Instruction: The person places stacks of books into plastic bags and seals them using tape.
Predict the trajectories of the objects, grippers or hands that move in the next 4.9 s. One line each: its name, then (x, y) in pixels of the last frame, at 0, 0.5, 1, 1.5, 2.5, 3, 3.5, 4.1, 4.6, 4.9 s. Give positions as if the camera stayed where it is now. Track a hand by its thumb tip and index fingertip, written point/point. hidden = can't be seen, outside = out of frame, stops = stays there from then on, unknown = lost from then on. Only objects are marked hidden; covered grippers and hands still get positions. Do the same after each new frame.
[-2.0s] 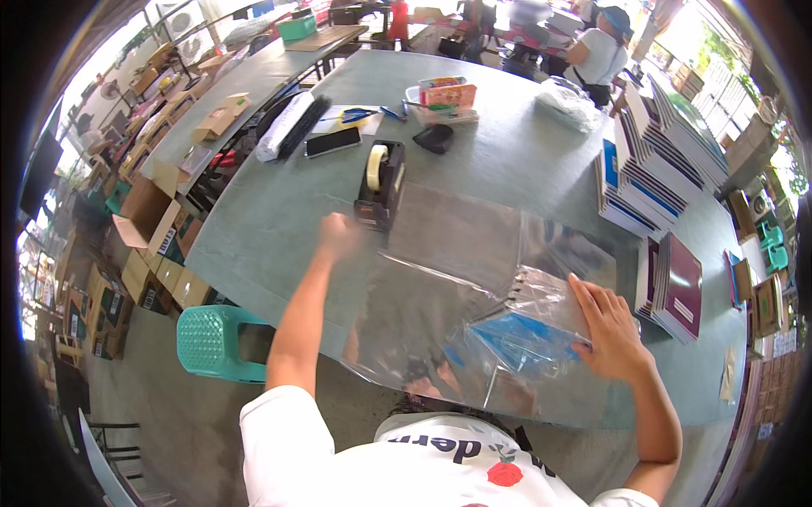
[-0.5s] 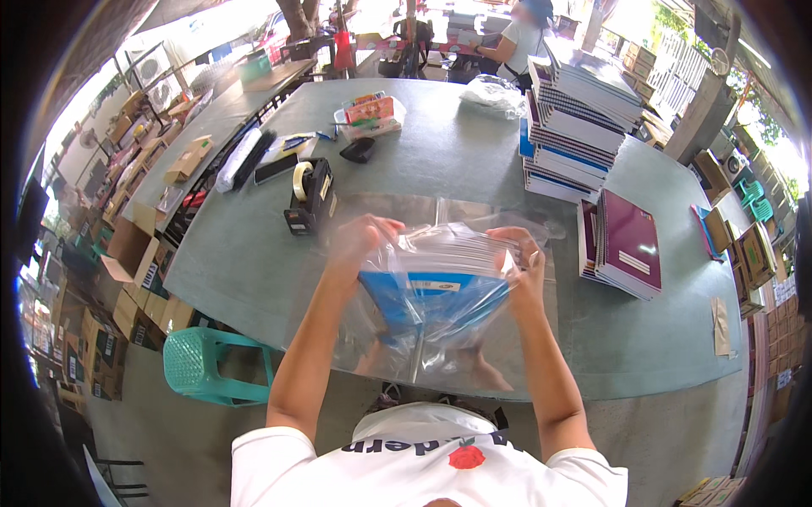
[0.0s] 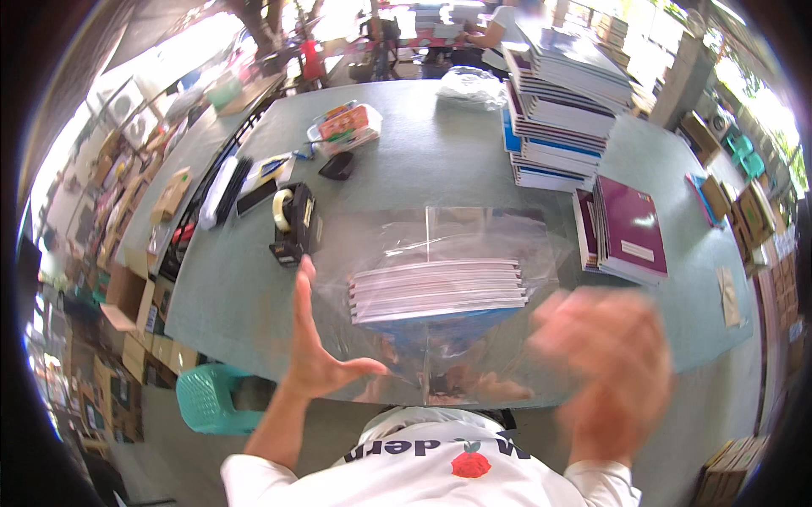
plastic-wrapped bundle of spiral notebooks: (438, 304) (464, 297) (441, 298) (447, 300) (450, 289) (442, 306) (442, 306) (445, 300) (443, 288) (444, 296)
left hand: (381, 357)/(299, 275) (452, 281)/(456, 223) (392, 290)/(386, 280) (352, 144)/(345, 143) (392, 306)/(374, 307) (392, 269)/(365, 252) (365, 337)/(346, 303) (418, 336)/(403, 287) (403, 268)/(394, 253) (404, 283)/(412, 262)
right hand: (567, 385)/(557, 324) (516, 329)/(535, 277) (482, 329)/(462, 293) (477, 336)/(442, 316) (486, 324)/(450, 300) (513, 335)/(511, 253) (528, 322)/(524, 292) (495, 296)/(504, 281) (495, 269)/(503, 257) (479, 269)/(466, 256)

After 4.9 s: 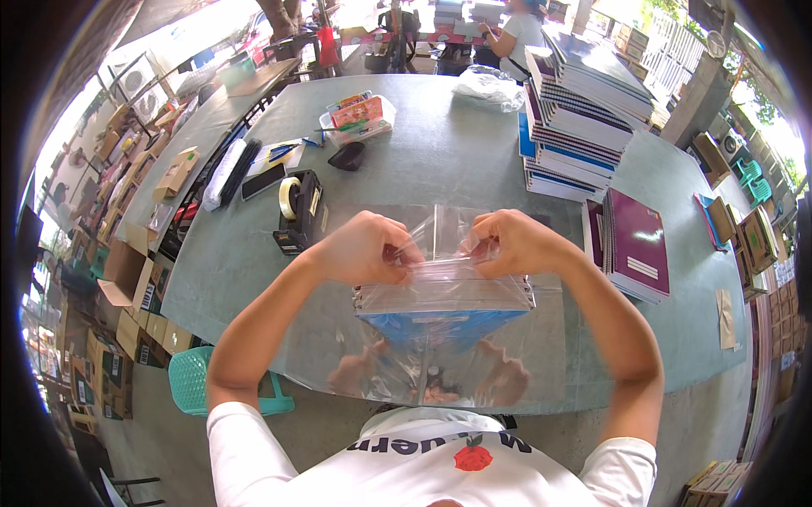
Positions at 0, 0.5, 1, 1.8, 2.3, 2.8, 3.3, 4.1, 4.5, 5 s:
plastic-wrapped bundle of spiral notebooks: (441, 302) (443, 304) (436, 297) (430, 295) (439, 296) (441, 316) (438, 385) (219, 304) (197, 265) (194, 269)
left hand: (401, 286)/(410, 264) (406, 326)/(416, 311) (401, 322)/(400, 321) (291, 234)/(293, 239) (427, 344)/(408, 332) (446, 310)/(422, 313) (381, 401)/(388, 392) (200, 447)/(199, 444) (234, 463)/(233, 462) (224, 401)/(220, 394)
right hand: (478, 275)/(465, 261) (503, 334)/(484, 302) (467, 308)/(441, 275) (497, 315)/(469, 283) (471, 301)/(441, 276) (464, 302)/(435, 278) (497, 373)/(475, 380) (231, 309)/(240, 306) (201, 277)/(210, 274) (116, 323)/(115, 337)

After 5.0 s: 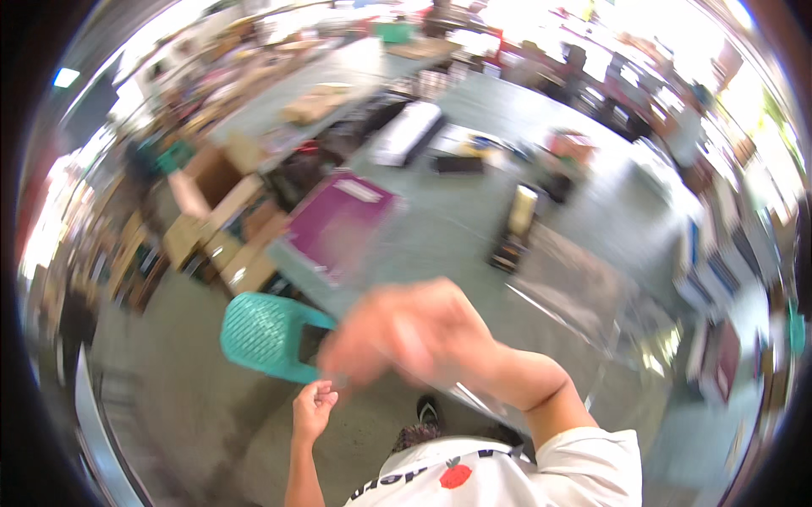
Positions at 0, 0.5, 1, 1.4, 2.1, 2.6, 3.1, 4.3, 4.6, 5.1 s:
stack of spiral notebooks with purple and blue covers: (721, 359) (721, 359) (721, 359) (724, 375) (697, 404) (639, 368) (598, 370) (616, 357) stops
left hand: (332, 395)/(325, 384) (590, 387)/(595, 376) (680, 382)/(686, 370) (680, 387)/(699, 361) (675, 424)/(695, 372) (594, 389)/(583, 321) (544, 397)/(554, 356) (598, 366)/(566, 340) (600, 376)/(569, 348) (583, 366)/(557, 346)

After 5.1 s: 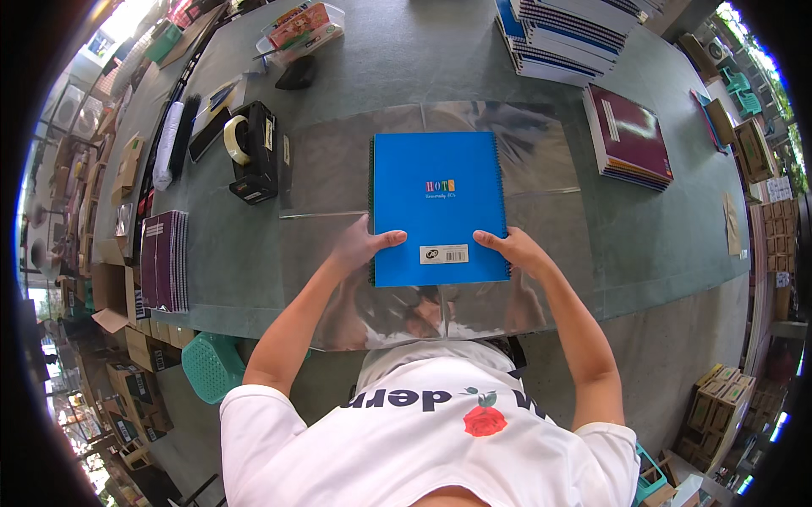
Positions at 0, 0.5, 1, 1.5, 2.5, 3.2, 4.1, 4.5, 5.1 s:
clear plastic wrapping sheet: (436, 213) (436, 213) (437, 213) (441, 206) (436, 215) (416, 216) (426, 211) (402, 219) (405, 215)
left hand: (403, 236)/(384, 222) (337, 216)/(331, 216) (498, 320)/(490, 287) (499, 312)/(500, 295) (488, 315)/(481, 281) (411, 180)/(383, 149) (465, 106)/(464, 92) (302, 167)/(302, 160) (312, 207)/(316, 211)
right hand: (472, 235)/(486, 241) (567, 272)/(583, 255) (566, 276)/(572, 259) (580, 179)/(559, 186) (580, 230)/(587, 236) (443, 224)/(454, 230) (417, 254)/(425, 207) (417, 240)/(423, 176) (427, 245)/(418, 171)

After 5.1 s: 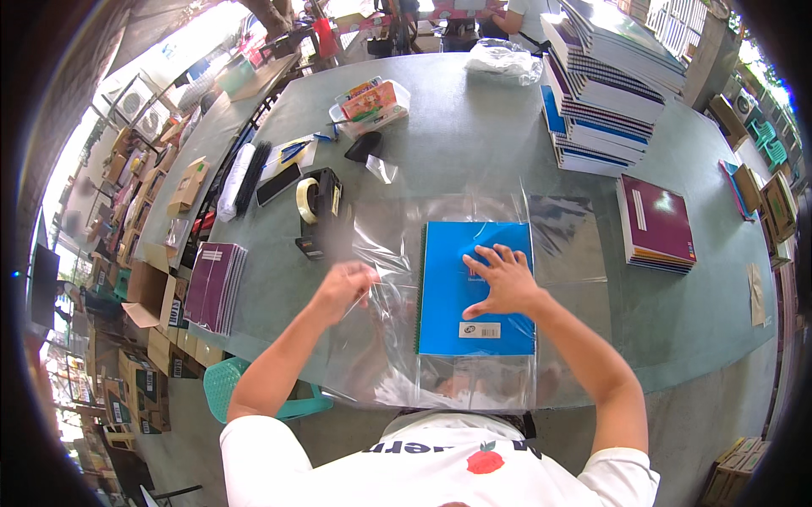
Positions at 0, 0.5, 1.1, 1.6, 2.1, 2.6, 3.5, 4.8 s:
stack of spiral notebooks with purple and blue covers: (477, 288) (477, 288) (477, 288) (477, 288) (477, 288) (477, 288) (484, 288) (504, 321)
clear plastic wrapping sheet: (450, 294) (475, 291) (471, 298) (477, 291) (480, 289) (482, 293) (484, 287) (495, 329)
black smartphone: (278, 184) (278, 184) (278, 184) (278, 184) (278, 184) (278, 184) (278, 184) (300, 187)
left hand: (373, 275)/(374, 279) (486, 297)/(475, 297) (485, 309)/(474, 308) (486, 308)/(480, 309) (313, 219)/(314, 226) (376, 241)/(365, 242) (448, 260)/(423, 236) (284, 205)/(287, 178)

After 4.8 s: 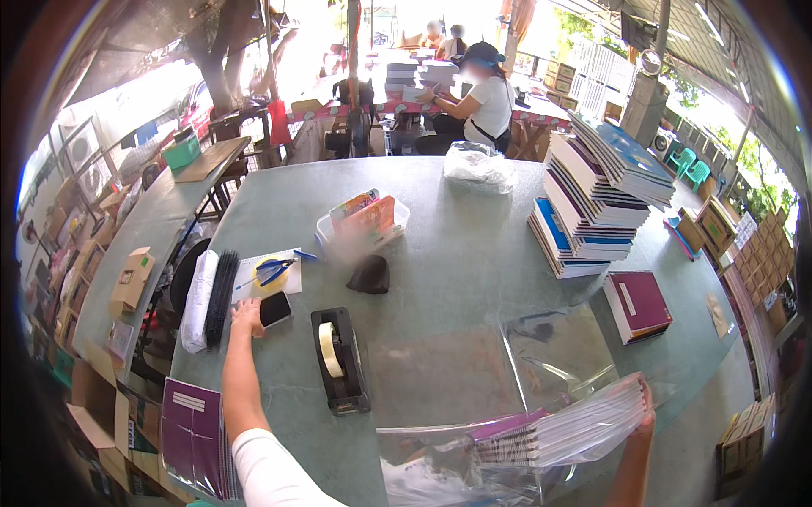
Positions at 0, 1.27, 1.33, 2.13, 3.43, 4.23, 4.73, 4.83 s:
black smartphone: (269, 312) (250, 332) (261, 328) (250, 331) stops
left hand: (254, 335)/(253, 300) (245, 351)/(235, 348) (255, 351)/(247, 346) (238, 346)/(236, 348) (252, 366)/(253, 355) (244, 362)/(230, 348) stops
right hand: (645, 427)/(635, 377) (642, 404)/(628, 382) (647, 393)/(632, 376) (647, 428)/(633, 372) (643, 428)/(626, 374) (643, 426)/(626, 375) (651, 425)/(628, 379) (649, 425)/(630, 378)

